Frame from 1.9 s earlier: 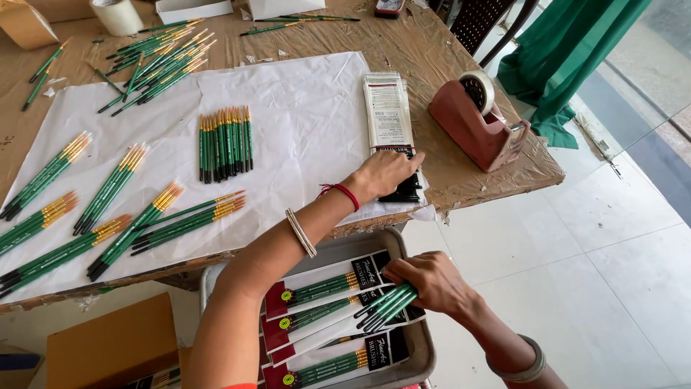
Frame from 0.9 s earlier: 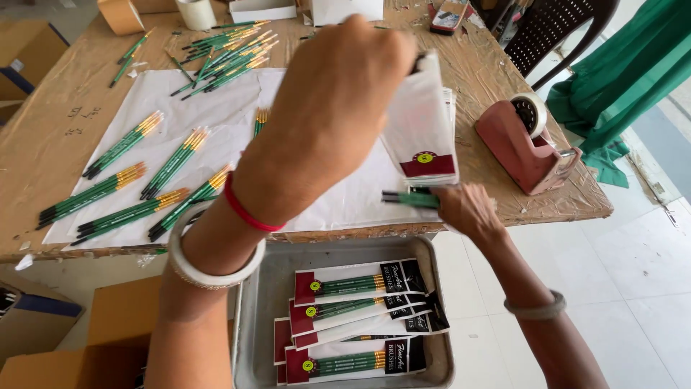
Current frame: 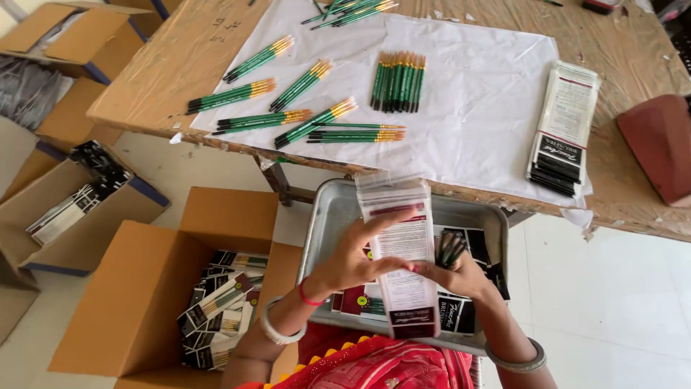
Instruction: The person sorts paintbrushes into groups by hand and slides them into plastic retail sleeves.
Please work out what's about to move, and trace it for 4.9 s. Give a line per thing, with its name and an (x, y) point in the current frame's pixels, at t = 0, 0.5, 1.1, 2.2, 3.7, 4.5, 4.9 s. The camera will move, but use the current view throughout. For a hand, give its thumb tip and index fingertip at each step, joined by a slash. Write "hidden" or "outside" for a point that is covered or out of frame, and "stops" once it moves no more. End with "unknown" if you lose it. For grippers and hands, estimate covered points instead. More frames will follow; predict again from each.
bunch of green paintbrushes: (449, 251) (468, 222) (483, 235) hidden hidden hidden hidden
printed plastic brush sleeve: (402, 257) (405, 267) (409, 266) (429, 222) (437, 260) (417, 271) (413, 267)
left hand: (410, 275)/(416, 214) (415, 259)/(422, 232) (408, 244)/(414, 228) (425, 210)/(437, 192) (437, 265)/(443, 252) (404, 264)/(409, 254) (389, 275)/(399, 271)
right hand: (416, 265)/(410, 253) (430, 209)/(430, 219) (435, 208)/(447, 226) (542, 161)/(499, 144) (444, 254)/(445, 236) (452, 272)/(451, 267) (453, 278)/(444, 278)

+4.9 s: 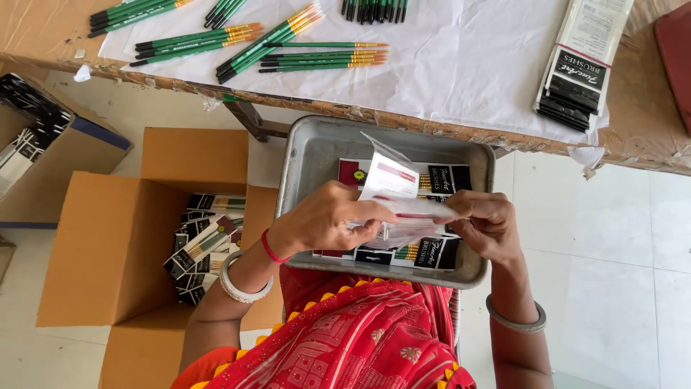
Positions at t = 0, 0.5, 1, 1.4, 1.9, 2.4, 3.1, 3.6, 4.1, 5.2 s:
bunch of green paintbrushes: (324, 56) (324, 56) (324, 56) (324, 56) (318, 58) (493, 2) (432, 137) hidden hidden hidden
printed plastic brush sleeve: (408, 221) (397, 219) (387, 246) (387, 246) (387, 246) (387, 246) (387, 246) hidden hidden hidden
printed plastic brush sleeve: hidden (382, 148) (410, 191) (375, 218) (348, 220) (342, 169) (396, 145) (419, 211) (411, 221) (412, 229)
left hand: (379, 222)/(391, 218) (379, 198)/(380, 188) (412, 209)/(415, 178) (387, 238)/(390, 220) (363, 241)/(363, 230) (364, 187)/(361, 178) (405, 162)/(390, 155) (385, 162)/(368, 101) (379, 169)/(384, 137) (410, 203)/(427, 181)
right hand: (452, 219)/(441, 221) (408, 223)/(409, 221) (449, 174)/(431, 160) (394, 190)/(385, 190) (331, 73)/(335, 51) (482, 18)/(478, 11) (595, 97)/(553, 19) (405, 221)/(402, 209) (411, 219)/(401, 221) (422, 181)/(424, 167)

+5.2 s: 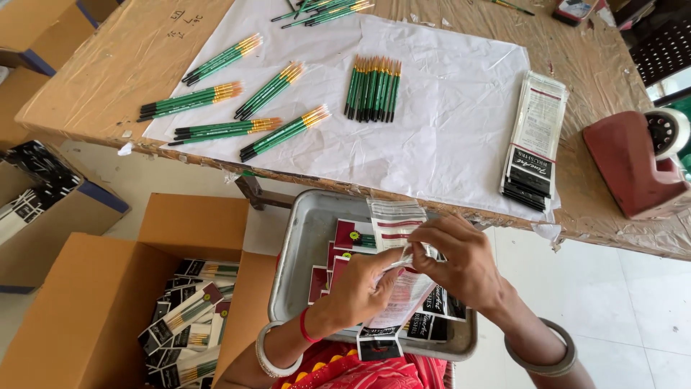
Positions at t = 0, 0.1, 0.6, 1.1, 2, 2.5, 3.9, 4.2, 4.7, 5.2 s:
bunch of green paintbrushes: (284, 133) (284, 133) (284, 133) (284, 133) (284, 133) (284, 133) (472, 156) (526, 285) (417, 228) hidden
printed plastic brush sleeve: (402, 294) (405, 286) (394, 283) (397, 277) (421, 280) (422, 290) stops
printed plastic brush sleeve: (396, 221) (396, 223) (380, 226) (381, 227) (357, 217) (362, 252) (366, 231) (417, 214) (417, 213) (399, 287)
left hand: (399, 273)/(413, 254) (394, 271)/(411, 248) (380, 260)/(392, 244) (373, 270)/(386, 263) (364, 247)/(360, 211) (373, 279)/(372, 247) (376, 276)/(371, 264) (408, 254)/(420, 243) (414, 244)/(401, 236) (390, 242)/(371, 191)
right hand: (409, 254)/(410, 242) (460, 239)/(459, 228) (426, 262)/(426, 258) (439, 270)/(429, 270) (392, 310)/(401, 248) (385, 236)/(382, 247) (444, 151)/(445, 176) (485, 242)/(468, 261) (515, 222)/(461, 174) (391, 297)/(390, 289)

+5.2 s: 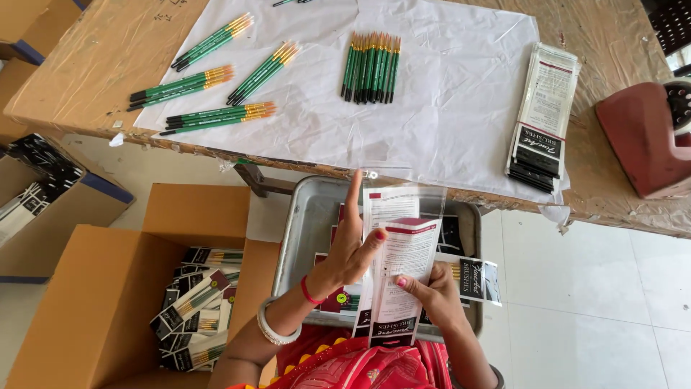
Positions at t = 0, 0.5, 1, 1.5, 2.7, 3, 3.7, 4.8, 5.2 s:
bunch of green paintbrushes: (219, 117) (219, 117) (219, 117) (219, 117) (219, 117) (219, 117) (228, 111) (412, 142) (399, 178)
printed plastic brush sleeve: (405, 272) (397, 275) (411, 281) (396, 287) (416, 266) (412, 275) stops
printed plastic brush sleeve: (383, 211) (388, 213) (408, 218) (385, 222) (326, 227) (354, 258) (328, 259) (344, 254) (375, 271)
left hand: (394, 227)/(371, 174) (393, 230)/(401, 225) (411, 255)/(424, 235) (395, 245)/(401, 232) (341, 209)/(333, 169) (349, 244)/(347, 218) (316, 269)/(318, 262) (334, 241)/(333, 225) (369, 254)/(371, 240)
right hand: (397, 282)/(396, 274) (443, 236)/(451, 226) (453, 221)/(451, 216) (436, 246)/(436, 243) (403, 279)/(406, 238) (371, 207)/(367, 216) (208, 126)/(211, 108) (382, 173)/(375, 166) (383, 216)/(374, 205)

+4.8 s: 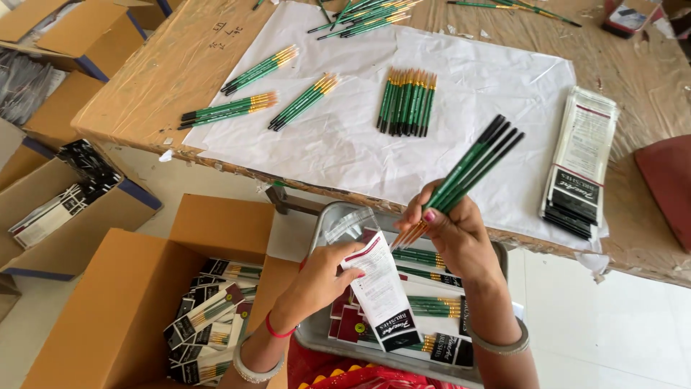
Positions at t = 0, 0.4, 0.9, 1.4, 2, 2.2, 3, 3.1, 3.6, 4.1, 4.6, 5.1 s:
bunch of green paintbrushes: (459, 182) (440, 214) hidden hidden hidden hidden hidden hidden hidden (418, 306) stops
printed plastic brush sleeve: (376, 283) (404, 297) (425, 249) (414, 305) (445, 299) (429, 298) (399, 308) (396, 303) (415, 325) (400, 300) stops
small stack of printed plastic sleeves: hidden hidden hidden hidden hidden hidden (583, 154) (583, 154) (583, 154) (583, 154) (583, 154) (583, 136)
left hand: (367, 269)/(367, 253) (404, 287)/(406, 273) (424, 280)/(413, 274) (424, 275)/(431, 270) (439, 302)/(452, 290) (419, 286)/(430, 264) (385, 290)/(396, 289) (388, 290)/(395, 283) (372, 253)/(375, 258) (547, 211)/(563, 198) (559, 185)/(570, 184) (569, 181)/(570, 184)
right hand: (423, 208)/(418, 200) (421, 251)/(412, 238) (461, 298)/(470, 227) (451, 304)/(459, 284) (473, 283)/(469, 271) (552, 278)/(548, 267) (450, 295)/(442, 294) (437, 297)/(434, 290) (412, 327)/(413, 301) (514, 275)/(548, 243) (541, 257)/(576, 225) (541, 200)/(544, 195)

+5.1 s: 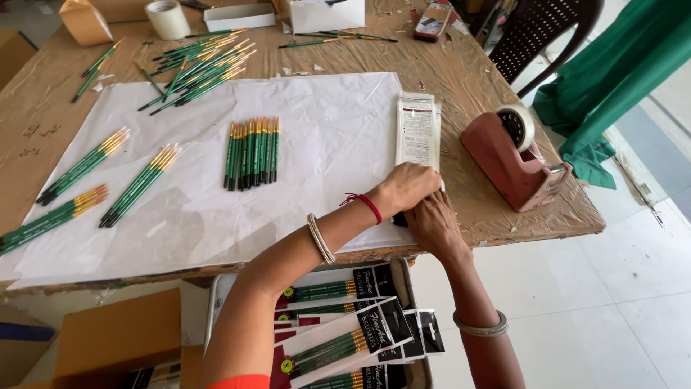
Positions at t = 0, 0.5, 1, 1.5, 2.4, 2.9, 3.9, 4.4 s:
bunch of green paintbrushes: (140, 185) (140, 185) (140, 185) (140, 185) (140, 185) (142, 189) (350, 215) (242, 324)
small stack of printed plastic sleeves: (418, 140) (356, 230) (340, 353) (286, 363) (275, 342) (240, 252) (256, 279) (275, 306)
left hand: (423, 181)/(425, 183) (284, 260)/(297, 219) outside (265, 351)/(243, 309) (273, 333)/(272, 327) (234, 250)/(237, 235) (262, 302)/(266, 273) (280, 343)/(287, 320)
right hand: (407, 205)/(411, 199) (402, 242)/(393, 244) (354, 305)/(336, 274) outside/(302, 382) (262, 263)/(268, 285) (170, 182)/(142, 171) (334, 201)/(346, 226) (256, 284)/(258, 251)

